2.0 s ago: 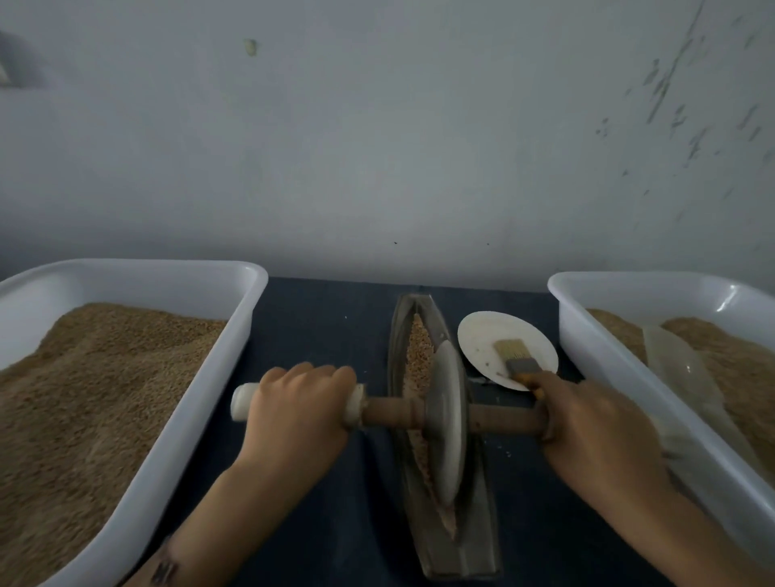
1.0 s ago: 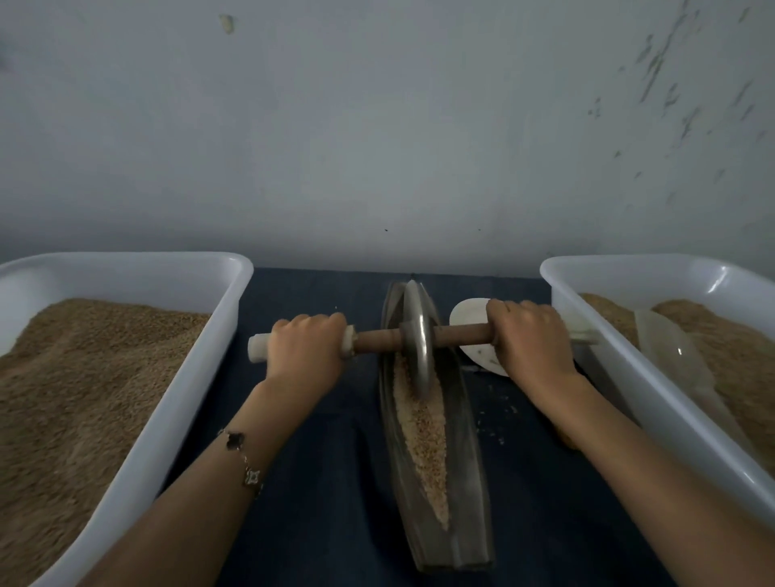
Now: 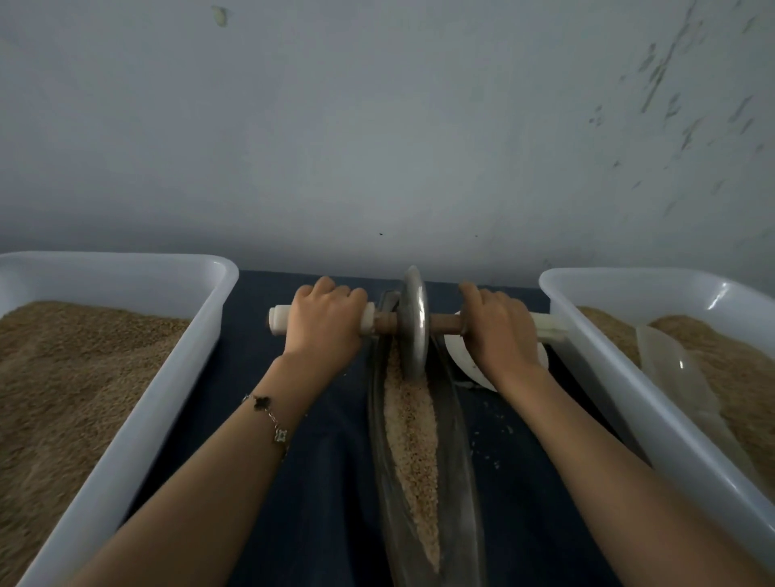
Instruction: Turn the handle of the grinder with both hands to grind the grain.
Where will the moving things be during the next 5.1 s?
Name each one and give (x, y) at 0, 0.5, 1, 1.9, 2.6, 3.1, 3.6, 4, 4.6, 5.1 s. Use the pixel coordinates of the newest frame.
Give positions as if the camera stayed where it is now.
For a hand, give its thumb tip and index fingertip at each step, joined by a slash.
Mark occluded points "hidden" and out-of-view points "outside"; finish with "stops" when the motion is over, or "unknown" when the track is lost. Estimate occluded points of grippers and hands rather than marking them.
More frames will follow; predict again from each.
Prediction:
metal grinding wheel with wooden handle: (414, 323) (445, 456) (409, 344) (433, 431) (415, 383) (425, 412) (412, 330) (427, 444) (412, 316) (420, 443)
left hand: (352, 324)/(352, 314) (356, 465)/(352, 442) (336, 361)/(338, 354) (342, 416)/(343, 410) (326, 378)/(322, 375) (325, 400)/(322, 402) (329, 328)/(326, 321) (320, 440)/(314, 436) (331, 319)/(326, 315) (312, 454)/(293, 452)
right hand: (483, 324)/(471, 306) (506, 454)/(501, 443) (470, 339)/(464, 329) (495, 437)/(487, 419) (486, 386)/(489, 382) (502, 430)/(495, 403) (485, 330)/(478, 329) (516, 469)/(514, 445) (488, 317)/(482, 311) (538, 454)/(523, 423)

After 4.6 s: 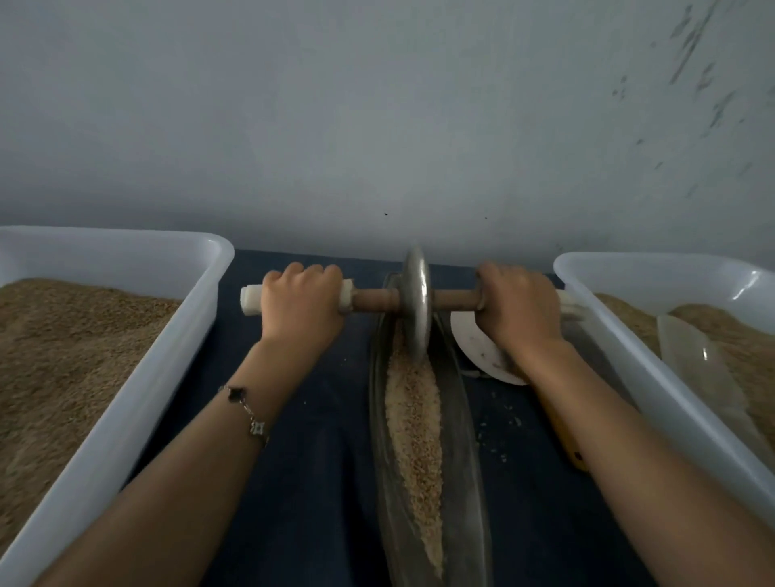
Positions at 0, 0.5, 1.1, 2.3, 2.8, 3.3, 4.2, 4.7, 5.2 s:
metal grinding wheel with wooden handle: (417, 300) (423, 436) (422, 311) (404, 322) (425, 437) (414, 342) (447, 448) (415, 338) (438, 430)
left hand: (331, 302)/(326, 297) (309, 444)/(288, 443) (327, 311)/(329, 296) (326, 327)/(320, 330) (288, 439)/(278, 445) (302, 340)/(301, 343) (282, 432)/(272, 441) (301, 330)/(305, 334) (271, 436)/(272, 449)
right hand: (497, 303)/(492, 296) (550, 450)/(535, 418) (490, 311)/(488, 303) (486, 318)/(480, 310) (547, 434)/(534, 409) (498, 340)/(496, 333) (562, 466)/(558, 454) (506, 336)/(500, 332) (550, 430)/(545, 416)

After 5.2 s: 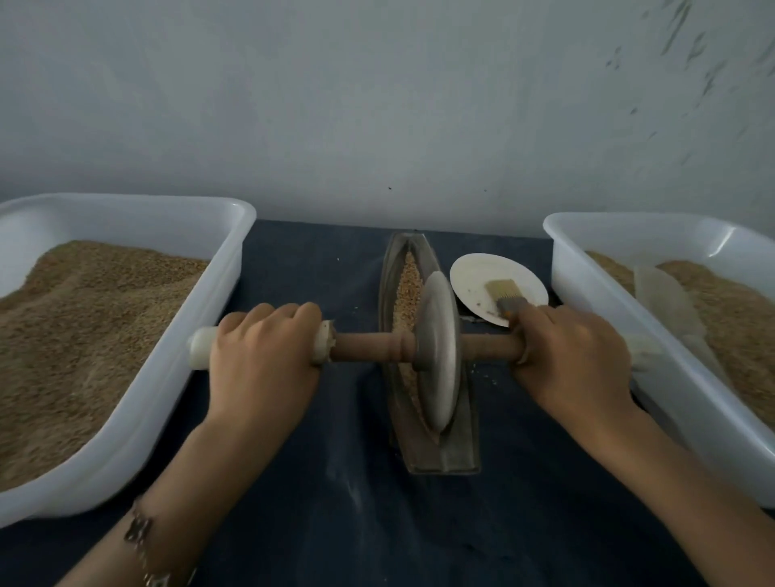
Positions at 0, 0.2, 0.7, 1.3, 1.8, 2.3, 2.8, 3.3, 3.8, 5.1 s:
metal grinding wheel with wooden handle: (437, 349) (439, 348) (419, 290) (432, 348) (416, 254) (432, 340) (424, 296) (424, 282) (442, 354) (426, 333)
left hand: (299, 354)/(302, 356) (300, 349)/(300, 350) (324, 281)/(321, 289) (305, 346)/(304, 349) (329, 255)/(320, 252) (306, 346)/(302, 348) (318, 284)/(316, 285) (323, 271)/(323, 266) (313, 337)/(304, 341) (341, 336)/(329, 337)
right hand: (532, 352)/(528, 339) (528, 354)/(533, 349) (488, 302)/(496, 293) (523, 351)/(523, 343) (493, 252)/(487, 238) (529, 343)/(523, 331) (496, 299)/(497, 294) (499, 287)/(498, 287) (538, 372)/(520, 356) (483, 335)/(477, 323)

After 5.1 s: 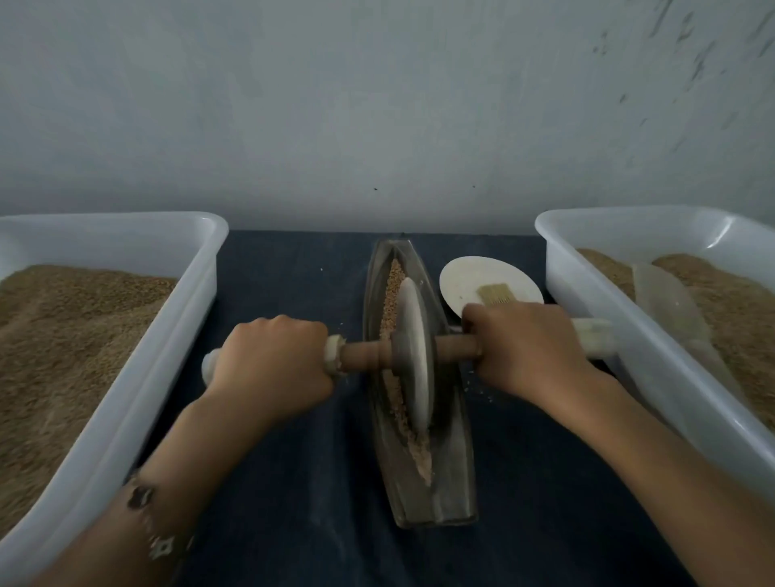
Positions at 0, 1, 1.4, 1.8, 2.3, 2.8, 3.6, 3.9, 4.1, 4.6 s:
metal grinding wheel with wooden handle: (414, 352) (429, 383) (407, 284) (413, 341) (415, 350) (418, 317) (400, 326) (397, 304) (408, 341) (417, 359)
left hand: (323, 360)/(309, 363) (297, 409)/(293, 402) (321, 284)/(321, 281) (310, 349)/(306, 351) (302, 362)/(301, 366) (322, 305)/(320, 303) (302, 335)/(297, 343) (304, 313)/(302, 318) (307, 342)/(299, 349) (292, 380)/(289, 375)
right hand: (475, 350)/(469, 337) (516, 395)/(512, 381) (482, 286)/(474, 279) (492, 331)/(491, 336) (494, 354)/(493, 332) (483, 320)/(486, 310) (479, 309)/(477, 305) (470, 295)/(469, 289) (491, 334)/(489, 326) (514, 365)/(504, 343)

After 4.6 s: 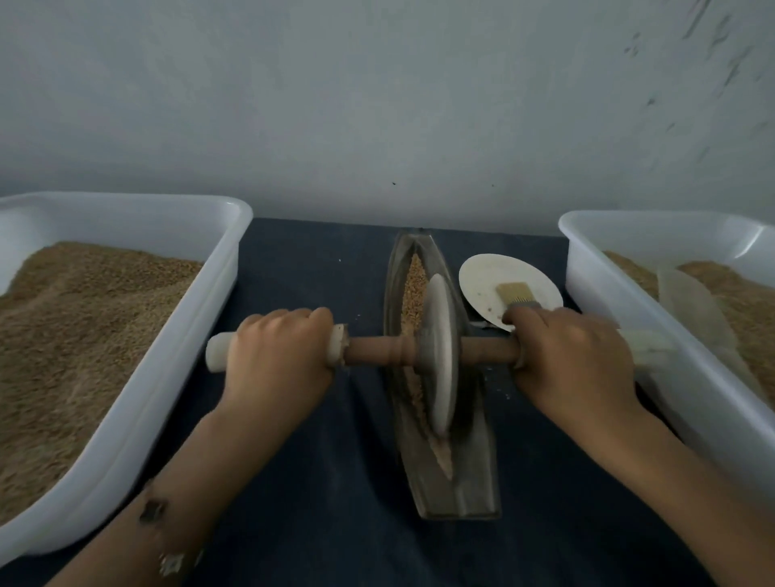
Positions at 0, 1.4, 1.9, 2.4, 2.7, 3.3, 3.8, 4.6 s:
metal grinding wheel with wooden handle: (438, 351) (424, 281) (439, 333) (440, 326) (426, 281) (448, 377) (426, 287) (447, 361)
left hand: (313, 365)/(313, 359) (334, 281)/(334, 282) (329, 328)/(324, 330) (328, 318)/(326, 323) (332, 279)/(332, 280) (304, 402)/(308, 396) (332, 288)/(332, 288) (329, 343)/(324, 347)
right hand: (535, 362)/(527, 340) (487, 282)/(486, 267) (515, 336)/(513, 323) (512, 326)/(510, 314) (509, 278)/(502, 272) (548, 385)/(527, 349) (514, 286)/(507, 271) (546, 375)/(533, 359)

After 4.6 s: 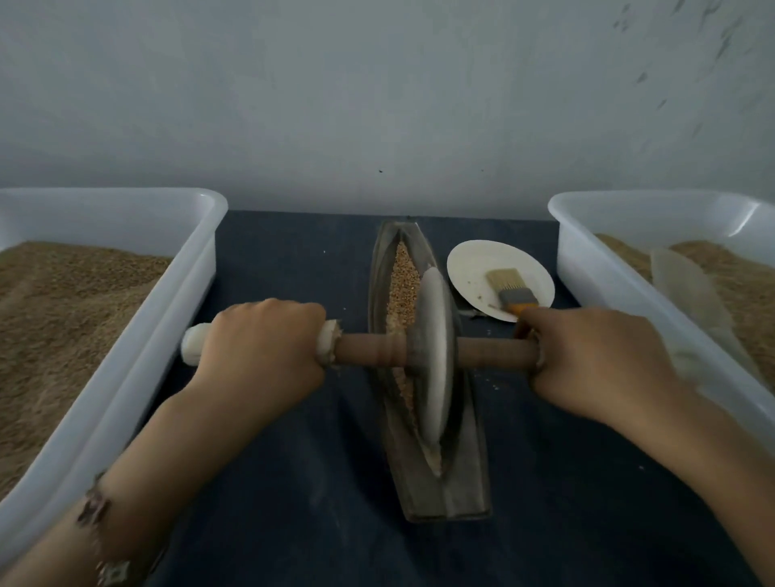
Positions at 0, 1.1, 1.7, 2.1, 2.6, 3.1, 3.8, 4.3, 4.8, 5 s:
metal grinding wheel with wooden handle: (434, 352) (433, 370) (413, 251) (442, 372) (407, 274) (413, 307) (423, 275) (431, 341) (424, 319) (424, 283)
left hand: (309, 338)/(302, 343) (348, 385)/(333, 376) (312, 257)/(313, 255) (306, 347)/(290, 356) (310, 282)/(309, 282) (308, 307)/(303, 308) (325, 263)/(324, 261) (326, 333)/(313, 339) (333, 313)/(328, 314) (344, 276)/(339, 272)
right hand: (537, 363)/(523, 347) (527, 388)/(516, 363) (494, 248)/(487, 246) (537, 376)/(523, 355) (491, 265)/(486, 251) (508, 299)/(496, 292) (497, 277)/(485, 263) (504, 344)/(488, 332) (487, 319)/(479, 312) (464, 298)/(468, 286)

